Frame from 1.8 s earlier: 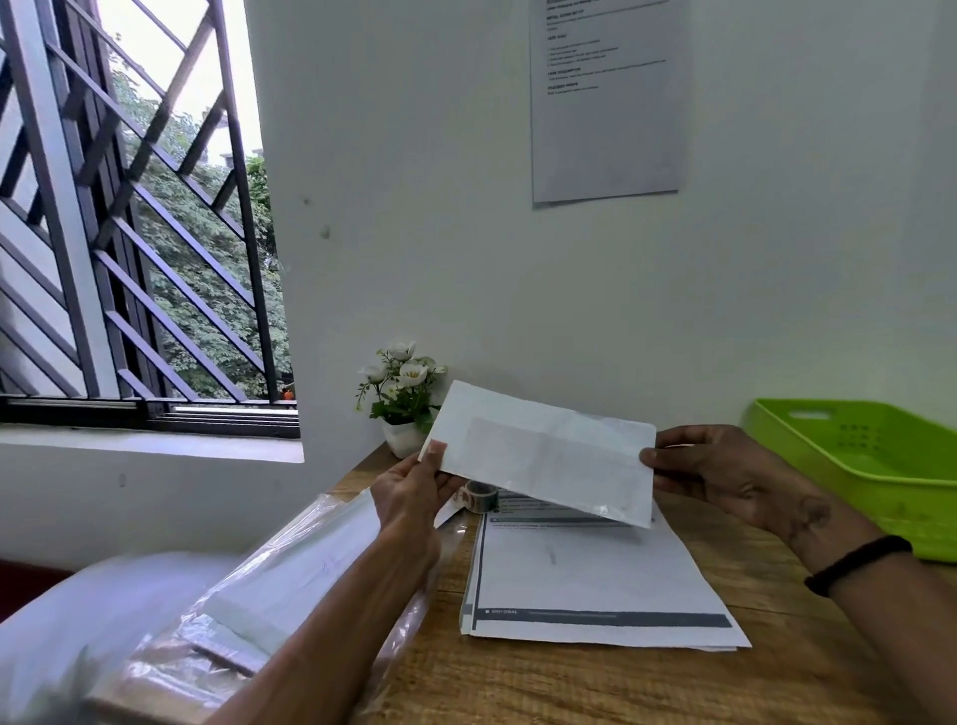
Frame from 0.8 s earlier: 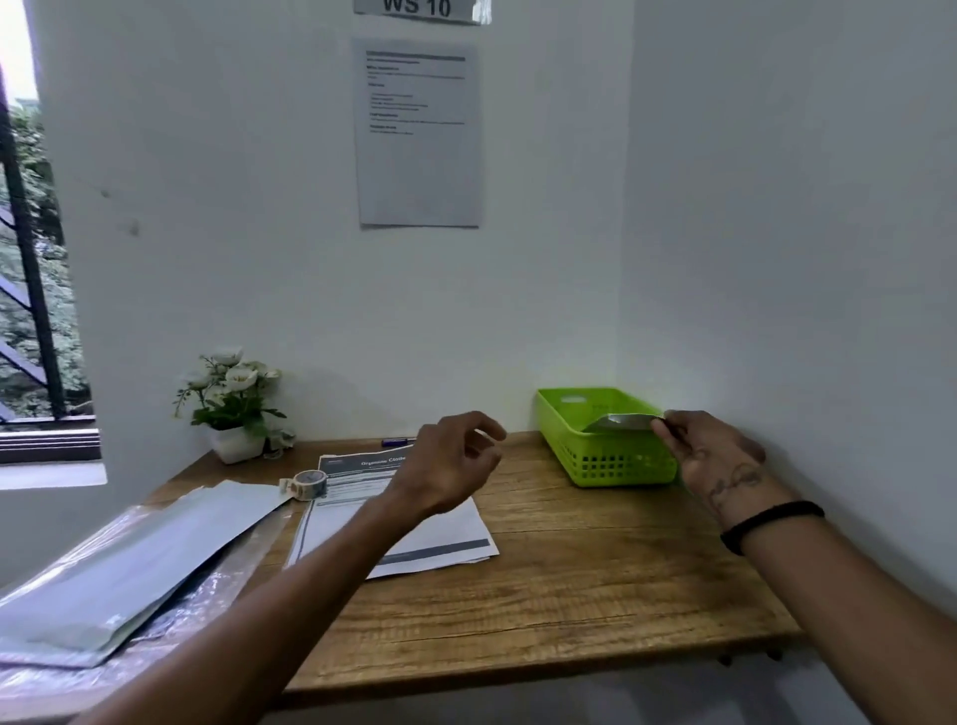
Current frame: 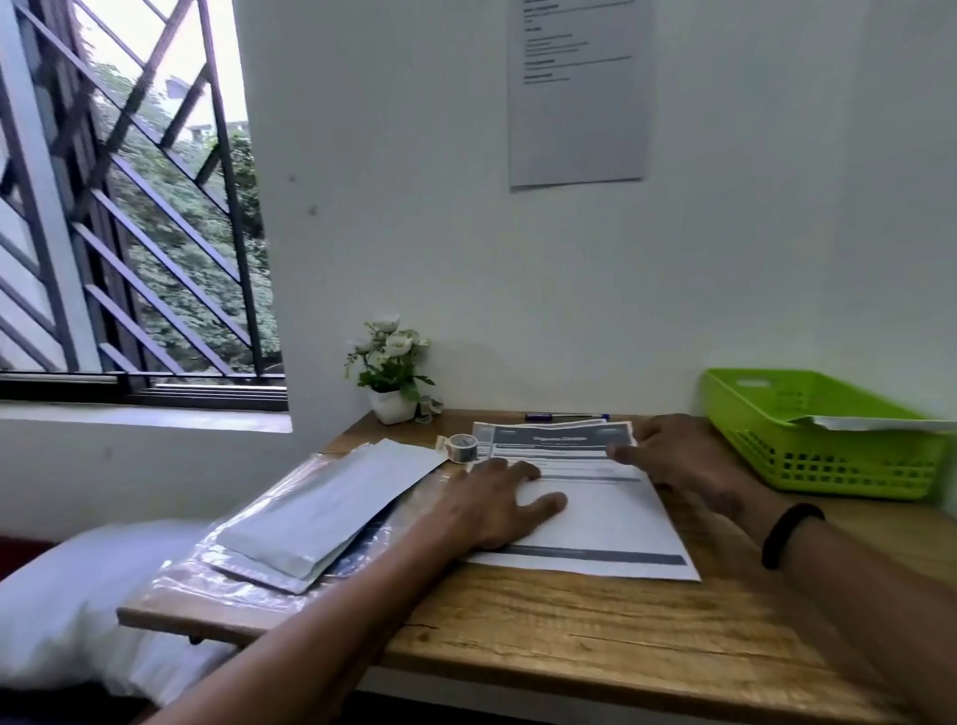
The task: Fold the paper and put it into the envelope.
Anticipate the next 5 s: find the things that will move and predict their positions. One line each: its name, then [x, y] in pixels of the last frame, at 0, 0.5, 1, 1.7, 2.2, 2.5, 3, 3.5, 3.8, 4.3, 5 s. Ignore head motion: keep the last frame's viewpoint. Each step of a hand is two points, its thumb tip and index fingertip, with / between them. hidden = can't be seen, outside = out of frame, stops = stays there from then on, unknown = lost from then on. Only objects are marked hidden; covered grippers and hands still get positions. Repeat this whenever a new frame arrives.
printed paper sheet: [583, 505] [589, 503] [582, 491] [544, 486] [556, 461] [551, 454] [534, 424] [549, 434] [537, 448] [525, 440] [546, 487]
left hand: [565, 492]/[537, 472] [538, 464]/[498, 445] [511, 419]/[493, 417] [468, 442]/[490, 425] [490, 441]/[494, 428] [467, 432]/[487, 423] [461, 393]/[471, 409] [497, 431]/[492, 425] [489, 419]/[469, 402] [525, 422]/[514, 420] [387, 487]/[326, 469]
right hand: [604, 445]/[630, 457] [622, 458]/[631, 430] [628, 418]/[631, 405] [596, 406]/[583, 418] [602, 440]/[594, 419] [612, 422]/[592, 414] [598, 429]/[596, 407] [612, 418]/[598, 414] [596, 413]/[585, 424] [537, 462]/[539, 451] [553, 473]/[566, 470]

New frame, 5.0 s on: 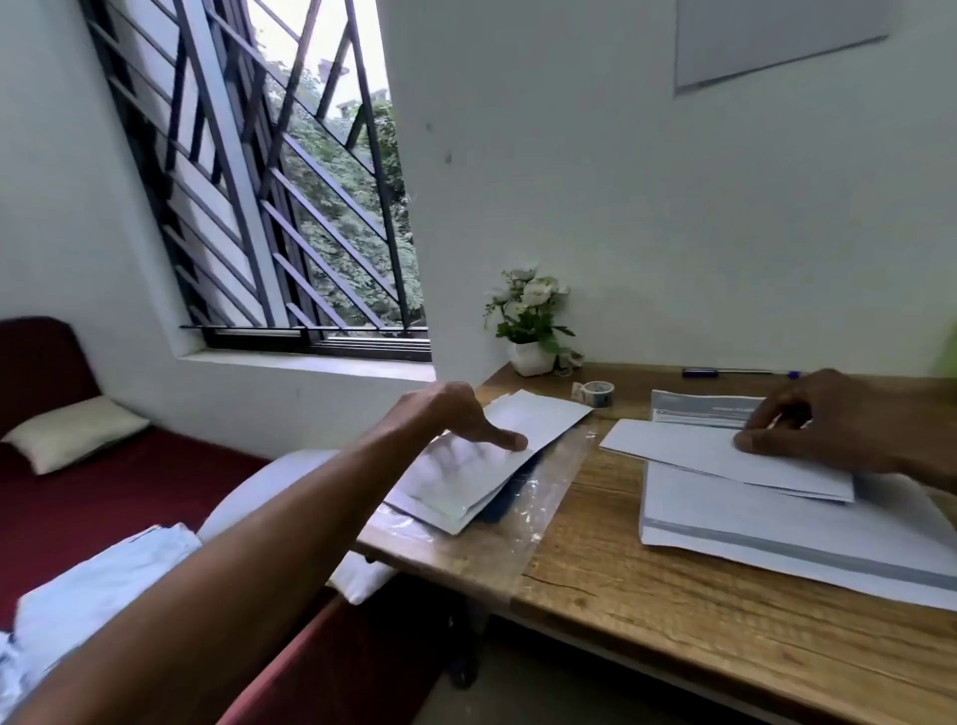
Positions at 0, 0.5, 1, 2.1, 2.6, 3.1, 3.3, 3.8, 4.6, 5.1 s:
printed paper sheet: [728, 457] [717, 462] [724, 461] [733, 460] [693, 435] stops
white envelope with pen scribble: [490, 451] [485, 458] [491, 459] [514, 433] [523, 340] [585, 334] [605, 328] [582, 338] [613, 332] [633, 339]
left hand: [531, 440]/[470, 419] [521, 445]/[460, 429] [503, 409]/[458, 439] [483, 378]/[481, 372] [524, 333]/[542, 335] [545, 313]/[605, 329] [518, 302]/[580, 322] [557, 302]/[610, 331] [615, 334]/[638, 343] [621, 316]/[660, 338]
right hand: [730, 440]/[747, 437] [725, 453]/[753, 437] [728, 459]/[753, 441] [736, 457]/[756, 443] [666, 428]/[676, 388] [663, 410]/[675, 396] [696, 378]/[726, 367] [695, 387]/[702, 367] [706, 384]/[712, 350] [709, 371]/[700, 344]

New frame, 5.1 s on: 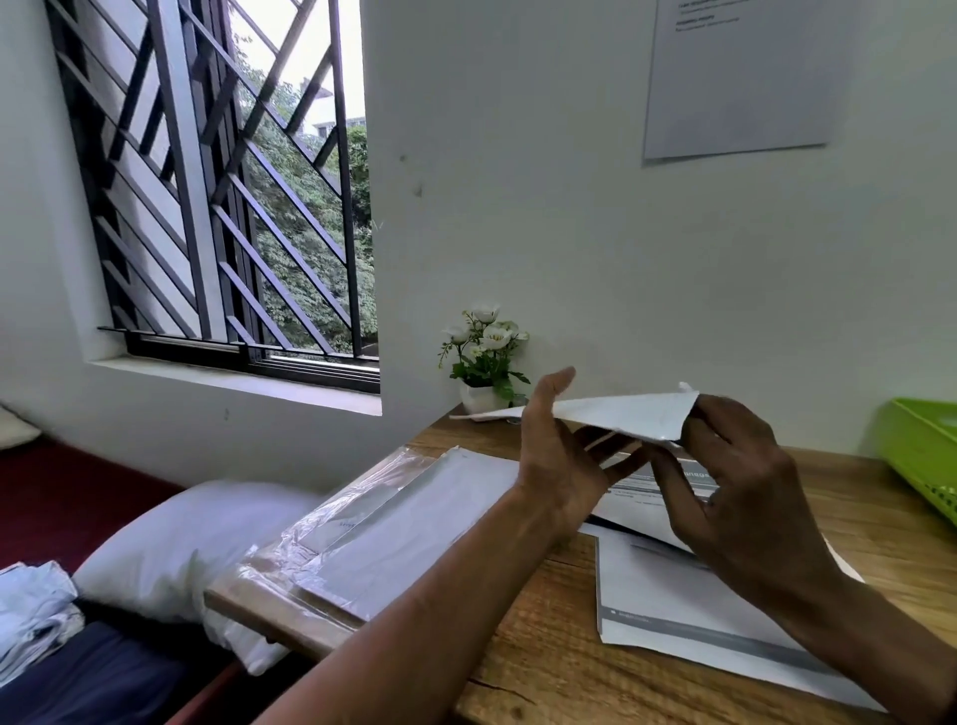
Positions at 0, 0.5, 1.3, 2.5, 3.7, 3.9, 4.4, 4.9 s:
printed paper sheet: [650, 520] [650, 520] hidden [657, 525] [666, 507] [654, 502] [659, 501] [680, 504]
white envelope with pen scribble: [598, 413] [591, 431] [613, 447] [490, 404] [494, 402] [491, 402] [500, 399] [525, 392]
left hand: [580, 375]/[617, 400] [523, 350]/[588, 380] [574, 371]/[636, 414] [426, 366]/[518, 377] [459, 359]/[517, 375] [468, 358]/[512, 372] [464, 358]/[523, 376] [516, 361]/[552, 383]
right hand: [666, 442]/[657, 412] [614, 484]/[610, 424] [580, 518]/[599, 408] [650, 538]/[628, 484] [655, 476]/[632, 472] [654, 459]/[630, 457] [660, 453]/[635, 448] [667, 470]/[643, 460]

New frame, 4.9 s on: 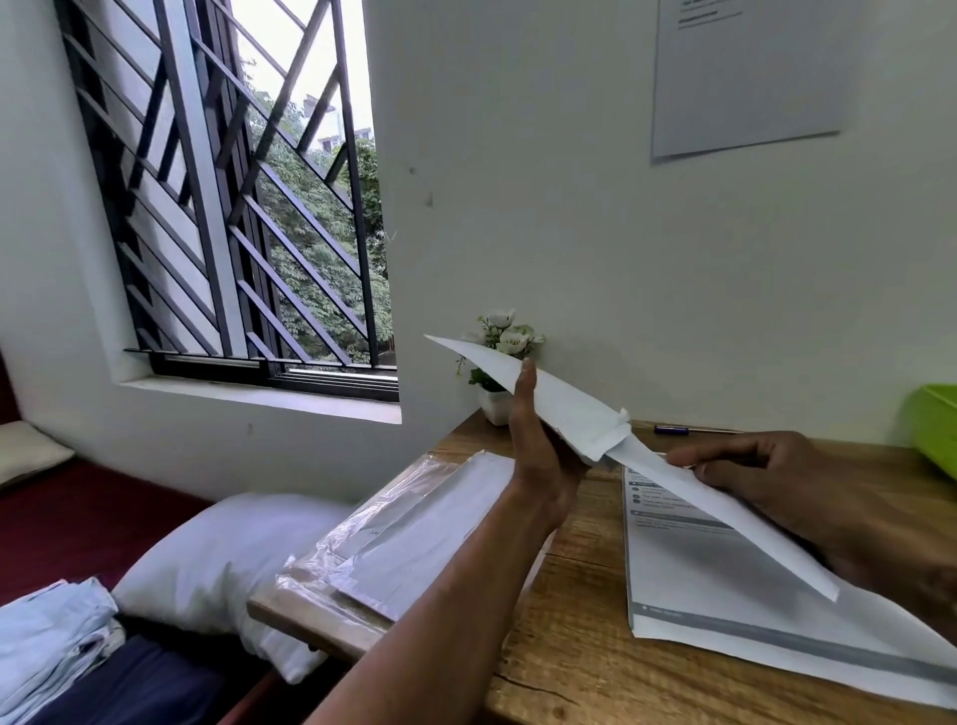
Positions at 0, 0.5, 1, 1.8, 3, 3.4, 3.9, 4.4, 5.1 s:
printed paper sheet: [710, 502] [614, 441] [652, 437] [708, 454] hidden hidden hidden hidden hidden
white envelope with pen scribble: [546, 396] [493, 416] [550, 397] [595, 398] [699, 454] [699, 601] [686, 610] [736, 620] [666, 558]
left hand: [536, 366]/[573, 386] [496, 389]/[541, 383] [578, 384]/[586, 390] [662, 423]/[661, 420] [585, 365]/[668, 416] [680, 440]/[689, 467] [653, 450]/[652, 457] [641, 459]/[670, 462] [675, 418]/[679, 468]
right hand: [693, 468]/[669, 459] [687, 431]/[653, 435] [696, 440]/[687, 445] [689, 449]/[685, 459] [768, 439]/[763, 441] [725, 477]/[700, 450] [693, 478]/[690, 454] [720, 476]/[712, 458] [740, 399]/[709, 427]

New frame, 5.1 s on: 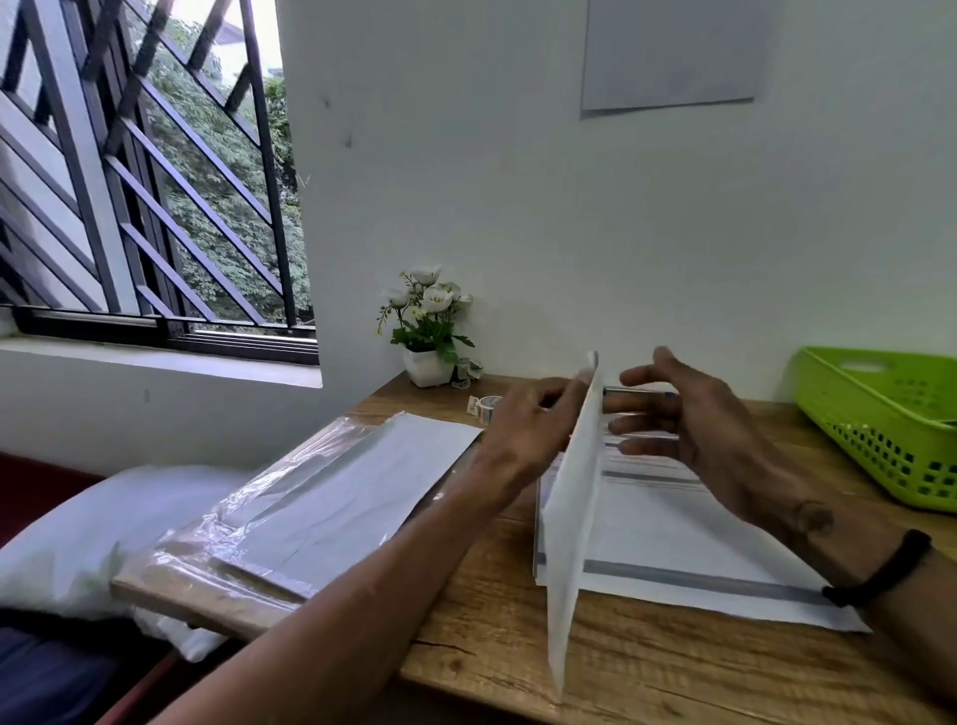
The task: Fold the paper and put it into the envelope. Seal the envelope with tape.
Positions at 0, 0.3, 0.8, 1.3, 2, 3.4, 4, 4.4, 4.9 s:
white envelope with pen scribble: [573, 508] [611, 541] [616, 549] [621, 555] [614, 552] stops
small tape roll: [489, 408] [489, 408] [489, 408] [489, 408] hidden [575, 423] [504, 414] hidden hidden
left hand: [589, 373]/[590, 422] [564, 392]/[563, 405] [554, 421]/[546, 431] [539, 436]/[530, 445] [496, 389]/[498, 361] [560, 442]/[571, 353] [518, 432]/[521, 381] [528, 400]/[517, 416] [587, 462]/[524, 471]
right hand: [649, 354]/[620, 382] [599, 396]/[601, 382] [637, 430]/[645, 423] [558, 452]/[546, 441] [551, 485]/[550, 447] [592, 415]/[602, 392] [612, 427]/[613, 422] [610, 438]/[609, 444] [623, 438]/[626, 438]

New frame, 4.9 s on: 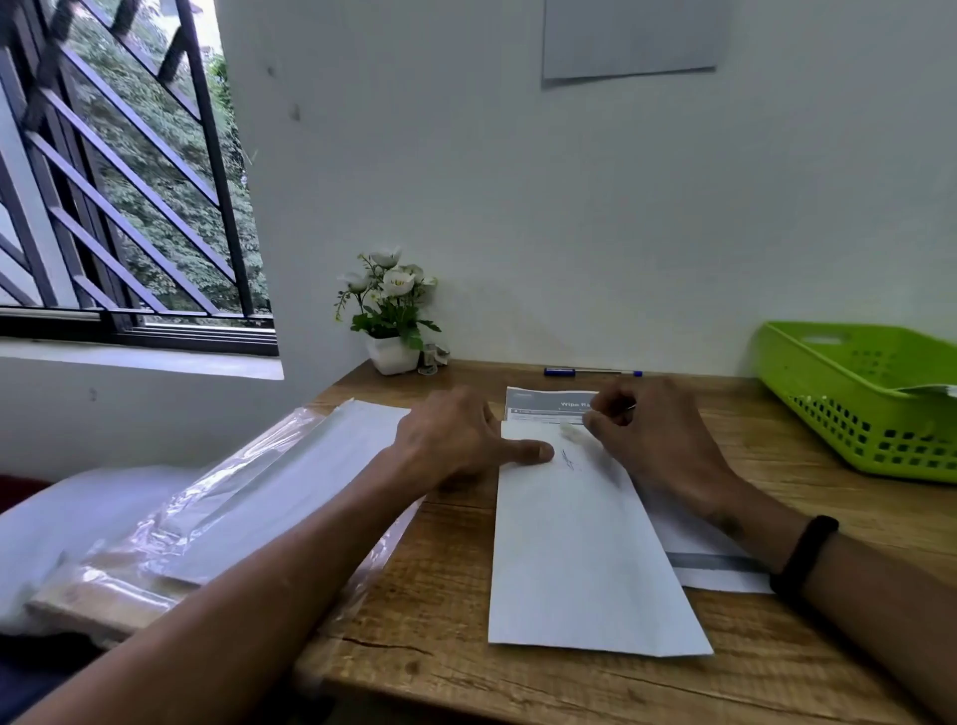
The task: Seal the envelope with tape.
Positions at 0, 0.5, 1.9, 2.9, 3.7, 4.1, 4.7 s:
white envelope with pen scribble: [580, 535] [587, 525] [482, 390] [470, 388] [487, 365] [528, 312] [493, 259]
small piece of tape: [577, 420] [579, 428] [552, 398] [540, 400] [544, 406] [594, 344] [568, 376]
left hand: [554, 444]/[490, 456] [544, 439]/[533, 417] [425, 321]/[411, 312] [404, 321]/[395, 313] [489, 330]/[480, 327] [556, 424]/[567, 374] [522, 370]/[511, 360]
right hand: [590, 418]/[593, 418] [588, 416]/[586, 424] [562, 399]/[564, 390] [555, 391]/[549, 378] [556, 406]/[546, 402] [601, 348]/[590, 344] [579, 375]/[577, 370]

